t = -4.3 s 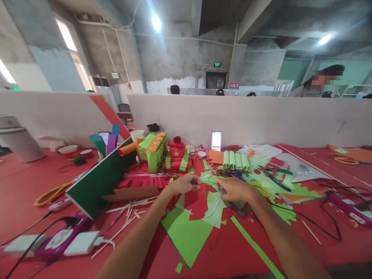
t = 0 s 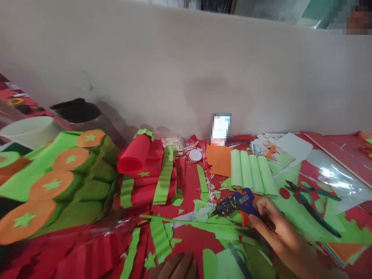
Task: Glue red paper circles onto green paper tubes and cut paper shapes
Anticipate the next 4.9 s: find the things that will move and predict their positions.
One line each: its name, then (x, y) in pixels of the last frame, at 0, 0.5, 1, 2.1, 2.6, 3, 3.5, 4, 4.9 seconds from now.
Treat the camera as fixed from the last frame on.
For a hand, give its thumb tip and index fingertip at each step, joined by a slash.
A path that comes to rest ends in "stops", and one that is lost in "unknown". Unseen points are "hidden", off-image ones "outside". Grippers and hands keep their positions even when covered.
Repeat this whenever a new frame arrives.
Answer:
blue-gray pen: (239, 261) hidden hidden (228, 267) outside outside (226, 229) (228, 236) (222, 238)

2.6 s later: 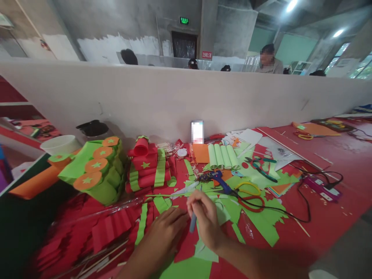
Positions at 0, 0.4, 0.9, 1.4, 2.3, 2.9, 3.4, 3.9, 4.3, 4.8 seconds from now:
blue-gray pen: (194, 220) (246, 210) (208, 194) (211, 200) (208, 204) (208, 203) (207, 203) stops
left hand: (183, 227)/(192, 224) (178, 229)/(191, 220) (177, 233)/(192, 222) (183, 229)/(192, 218) (184, 220)/(190, 217) (185, 221)/(191, 216) (182, 223)/(193, 217) (182, 218)/(192, 216) (179, 217)/(192, 212) (177, 219)/(193, 213)
right hand: (195, 200)/(192, 207) (246, 201)/(234, 195) (192, 196)/(188, 201) (194, 201)/(194, 203) (195, 202)/(195, 205) (196, 203)/(197, 204) (197, 206)/(198, 208) (197, 208)/(198, 211) (196, 210)/(197, 213) (195, 213)/(196, 215)

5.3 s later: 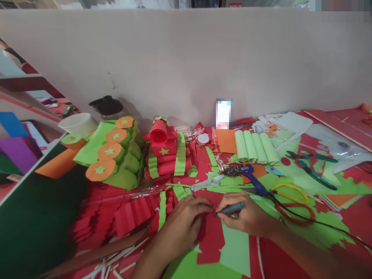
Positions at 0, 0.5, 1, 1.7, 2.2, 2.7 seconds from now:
blue-gray pen: (231, 208) (230, 210) (229, 214) (240, 207) (231, 208) (228, 201)
left hand: (199, 215)/(218, 214) (198, 215)/(217, 215) (198, 216)/(217, 214) (199, 217)/(216, 214) (219, 229)/(221, 220) (233, 237)/(227, 221)
right hand: (221, 217)/(217, 216) (223, 218)/(218, 217) (221, 220)/(215, 217) (228, 210)/(223, 209) (219, 204)/(216, 207) (219, 200)/(211, 198)

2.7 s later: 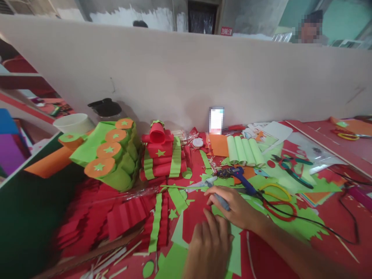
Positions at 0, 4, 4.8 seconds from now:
left hand: (226, 234)/(220, 220) (230, 226)/(219, 229) (194, 209)/(209, 199)
right hand: (212, 199)/(205, 198) (213, 195)/(219, 200) (215, 201)/(208, 202)

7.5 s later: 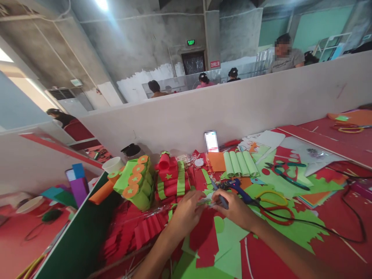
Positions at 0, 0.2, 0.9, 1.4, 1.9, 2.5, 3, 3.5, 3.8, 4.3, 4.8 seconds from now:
blue-gray pen: (221, 197) (220, 196) (222, 193) (221, 201) (220, 206) (218, 210) (209, 213) (211, 214) (224, 214) stops
scissors with one red and one yellow handle: (269, 206) (269, 206) (269, 206) (269, 206) (269, 206) (269, 206) (269, 206) (269, 206) (269, 206) (268, 204) (261, 206)
left hand: (204, 207)/(207, 201) (212, 212)/(213, 208) (208, 205)/(207, 206) (212, 206)/(213, 205) (212, 205)/(214, 205) (210, 206)/(212, 206) (207, 224)/(207, 215) (205, 229)/(204, 220) (202, 225)/(204, 214) (202, 220)/(205, 214) (202, 220)/(204, 218)
right hand: (214, 208)/(213, 203) (213, 210)/(213, 204) (218, 192)/(217, 200) (217, 199)/(213, 201) (218, 199)/(220, 196) (215, 207)/(216, 207) (220, 208)/(214, 208) (221, 210)/(219, 213) (244, 191)/(239, 190) (274, 209)/(263, 199) unknown

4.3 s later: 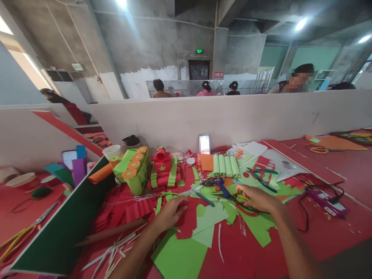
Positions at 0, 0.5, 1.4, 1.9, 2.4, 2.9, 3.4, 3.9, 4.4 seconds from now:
flat red paper piece: (188, 219) (188, 218) (186, 178) (199, 177) (200, 178) (181, 170) stops
scissors with one red and one yellow handle: (242, 200) (235, 199) (217, 196) (219, 187) (218, 188) (209, 200) (204, 204) stops
left hand: (186, 207)/(189, 203) (186, 207)/(188, 206) (184, 183)/(179, 183) (199, 185)/(194, 186) (200, 187)/(195, 193) (182, 179)/(179, 184) (185, 180)/(182, 187) (188, 182)/(185, 188) (188, 182)/(186, 186)

